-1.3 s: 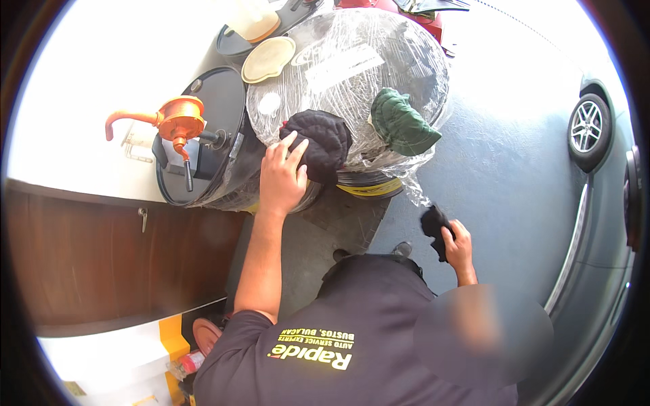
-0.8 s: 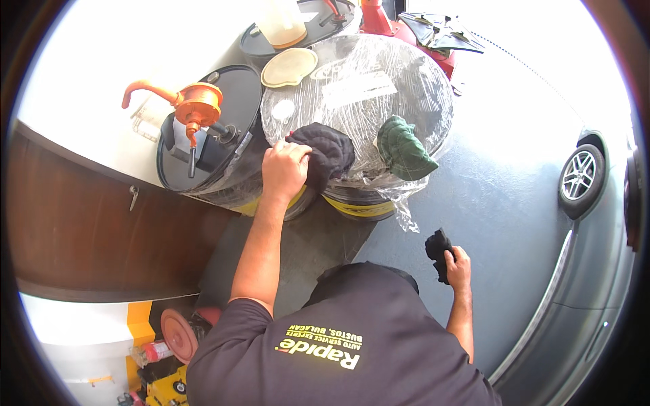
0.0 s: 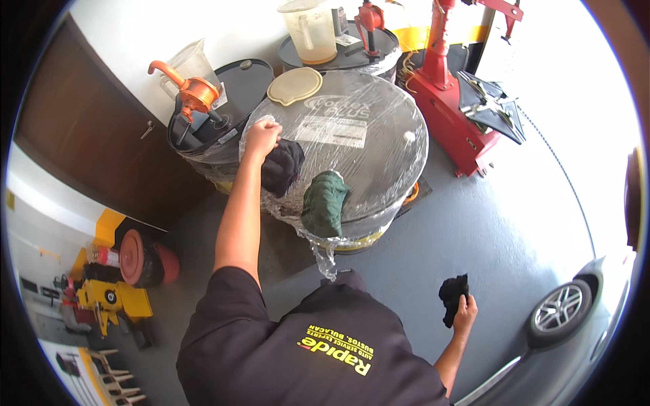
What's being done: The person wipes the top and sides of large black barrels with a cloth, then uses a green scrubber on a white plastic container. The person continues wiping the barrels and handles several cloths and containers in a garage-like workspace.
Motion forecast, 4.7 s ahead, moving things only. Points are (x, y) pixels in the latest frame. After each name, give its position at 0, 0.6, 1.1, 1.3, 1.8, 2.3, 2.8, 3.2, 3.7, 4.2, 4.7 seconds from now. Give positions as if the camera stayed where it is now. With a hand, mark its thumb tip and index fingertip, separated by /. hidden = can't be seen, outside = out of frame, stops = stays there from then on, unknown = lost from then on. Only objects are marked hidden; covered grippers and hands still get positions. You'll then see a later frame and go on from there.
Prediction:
black cloth: (453, 297) (479, 240) (469, 221) (475, 222) (466, 213) (479, 205) (465, 158) (476, 110) (408, 76) (400, 51) (397, 61)
beige plastic lid: (295, 85) (290, 87) (238, 99) stops
large lidded plastic measuring pitcher: (310, 30) (310, 30) (310, 30) (310, 30) (310, 30) (310, 30) (310, 30) (310, 30) (307, 26) (296, 16) (283, 83)
left hand: (278, 126)/(279, 127) (272, 105)/(275, 106) (234, 113)/(234, 114) (230, 114)/(231, 115) (225, 145)/(224, 148) (333, 161)/(316, 157) (389, 120)/(379, 110) (323, 44)/(313, 46) (273, 21)/(271, 31) (267, 16)/(265, 29) (284, 93)/(280, 113)
right hand: (462, 295)/(461, 297) (486, 233)/(485, 239) (475, 213)/(477, 217) (481, 214)/(483, 219) (472, 203)/(474, 208) (482, 194)/(482, 199) (472, 150)/(472, 154) (484, 100)/(478, 103) (415, 70)/(411, 72) (402, 47)/(402, 51) (397, 54)/(397, 58)

